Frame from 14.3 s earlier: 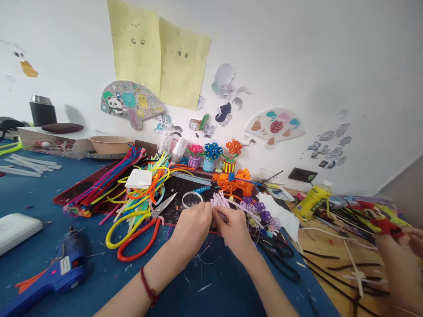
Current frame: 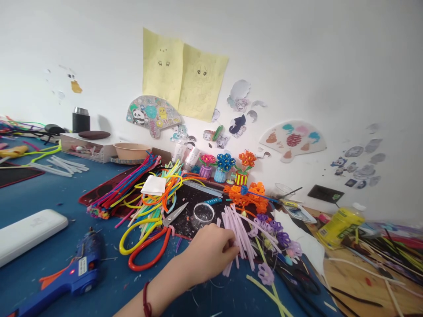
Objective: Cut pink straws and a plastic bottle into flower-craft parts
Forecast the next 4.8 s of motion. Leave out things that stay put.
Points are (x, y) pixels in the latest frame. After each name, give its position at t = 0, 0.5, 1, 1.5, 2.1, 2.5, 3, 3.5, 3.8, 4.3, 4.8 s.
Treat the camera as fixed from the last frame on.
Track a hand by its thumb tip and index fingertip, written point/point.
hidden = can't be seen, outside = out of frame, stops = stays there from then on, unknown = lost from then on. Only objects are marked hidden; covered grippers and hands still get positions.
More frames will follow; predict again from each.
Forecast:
thin clear craft line: (235, 246) (235, 243) (227, 220) (223, 218) (221, 213) (226, 216) (223, 214) (221, 211) hidden hidden hidden
left hand: (234, 250)/(228, 258) (232, 248)/(226, 256) (230, 223)/(222, 236) (227, 215)/(223, 224) (221, 206)/(219, 221) (226, 212)/(224, 216) (217, 211)/(217, 216) (217, 215)/(219, 216) (219, 221)/(219, 225) (219, 222)/(218, 229) (218, 224)/(217, 232)

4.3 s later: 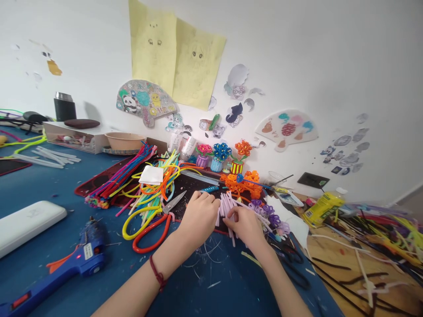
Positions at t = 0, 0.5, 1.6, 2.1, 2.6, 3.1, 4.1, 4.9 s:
small bunch of pink straw pieces: hidden (232, 211) (224, 196) (234, 205) (235, 206) (234, 206) (230, 204) (228, 204)
left hand: (217, 208)/(215, 214) (215, 210)/(215, 217) (226, 193)/(229, 195) (237, 203)/(231, 223) (242, 210)/(231, 231) (239, 207)/(232, 225) (221, 212)/(225, 210) (215, 213)/(223, 206)
right hand: (228, 220)/(230, 220) (235, 219)/(234, 222) (243, 199)/(242, 199) (243, 199)/(237, 203) (238, 202)/(232, 203) (238, 200)/(236, 208) (233, 201)/(231, 208) (235, 200)/(233, 202)

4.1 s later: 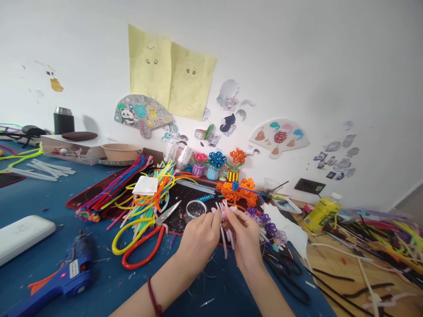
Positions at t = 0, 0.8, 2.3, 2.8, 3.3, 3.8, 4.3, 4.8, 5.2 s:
left hand: (214, 222)/(220, 221) (209, 223)/(217, 216) (211, 222)/(215, 219) (209, 220)/(213, 217) (208, 223)/(213, 219) (208, 222)/(213, 219) (209, 221)/(214, 223) (208, 223)/(214, 230) (215, 216)/(217, 220)
right hand: (225, 210)/(225, 218) (228, 209)/(227, 211) (233, 206)/(233, 208) (246, 203)/(244, 206) (239, 204)/(238, 210) (232, 209)/(229, 218) (221, 215)/(219, 215) (224, 212)/(222, 218) (227, 210)/(225, 215)

